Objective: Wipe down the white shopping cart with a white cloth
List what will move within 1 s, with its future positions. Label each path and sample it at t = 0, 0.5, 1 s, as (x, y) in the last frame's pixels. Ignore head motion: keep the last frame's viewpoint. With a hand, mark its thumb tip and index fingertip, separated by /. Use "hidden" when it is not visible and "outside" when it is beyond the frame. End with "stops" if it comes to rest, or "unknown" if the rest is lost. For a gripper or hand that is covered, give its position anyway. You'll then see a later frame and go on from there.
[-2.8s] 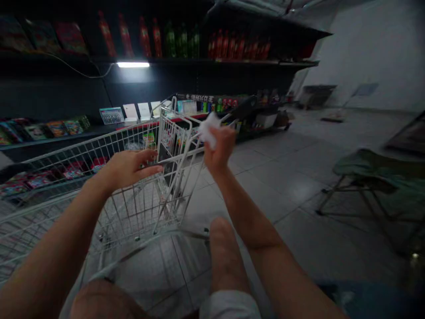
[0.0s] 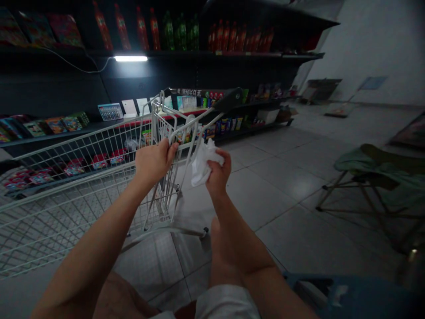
white wire shopping cart: (116, 177) (102, 183) (81, 187)
white cloth: (205, 161) (192, 135) (158, 171)
left hand: (176, 144)/(166, 151) (149, 157)/(141, 166) (104, 172)/(103, 186)
right hand: (210, 161)/(212, 153) (196, 123)/(189, 126) (155, 148)/(151, 147)

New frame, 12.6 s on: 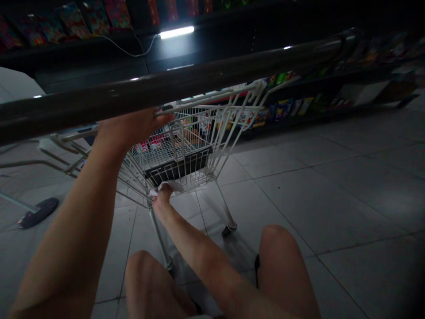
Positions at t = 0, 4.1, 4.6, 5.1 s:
white wire shopping cart: (176, 146) (157, 165) (164, 177) (177, 203)
white cloth: hidden (247, 74) hidden (145, 160)
left hand: (173, 116)/(154, 118) (87, 138)/(79, 111) unknown

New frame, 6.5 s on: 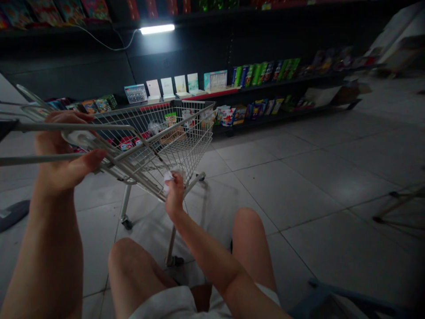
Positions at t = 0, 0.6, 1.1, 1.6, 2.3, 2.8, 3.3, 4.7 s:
white wire shopping cart: (161, 146) (156, 143) (148, 148) (146, 152) (144, 150) (149, 147) (147, 149) (147, 150)
white cloth: (169, 181) (142, 162) (141, 134) (148, 127) (166, 186) (153, 185) (146, 122) (177, 171)
left hand: (105, 152)/(94, 139) (100, 152)/(90, 139) (100, 151)/(89, 137) (62, 153)/(46, 135) (139, 133)/(131, 144) (132, 138)/(126, 147) (138, 129)/(130, 147) (147, 143)/(131, 144)
right hand: (168, 181)/(168, 178) (134, 177)/(132, 165) (150, 138)/(141, 132) (148, 128)/(147, 125) (154, 196)/(153, 188) (153, 194)/(149, 192) (142, 151)/(137, 146) (175, 156)/(174, 156)

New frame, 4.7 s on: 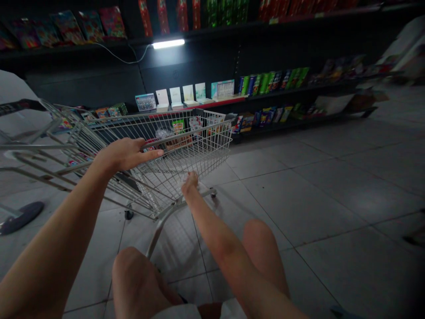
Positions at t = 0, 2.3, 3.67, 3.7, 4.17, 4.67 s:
white wire shopping cart: (159, 159) (156, 169) (156, 173) (156, 172) (156, 170) (158, 169)
white cloth: (187, 180) (234, 133) (194, 194) (194, 192) (213, 167) (189, 177)
left hand: (162, 153)/(144, 153) (120, 164)/(106, 170) (171, 155)/(166, 167) (172, 155)/(166, 167) (168, 157)/(163, 169) (167, 155)/(162, 168)
right hand: (185, 165)/(184, 164) (239, 141)/(237, 137) (190, 207)/(185, 205) (190, 203)/(186, 201) (211, 181)/(209, 180) (189, 190)/(185, 185)

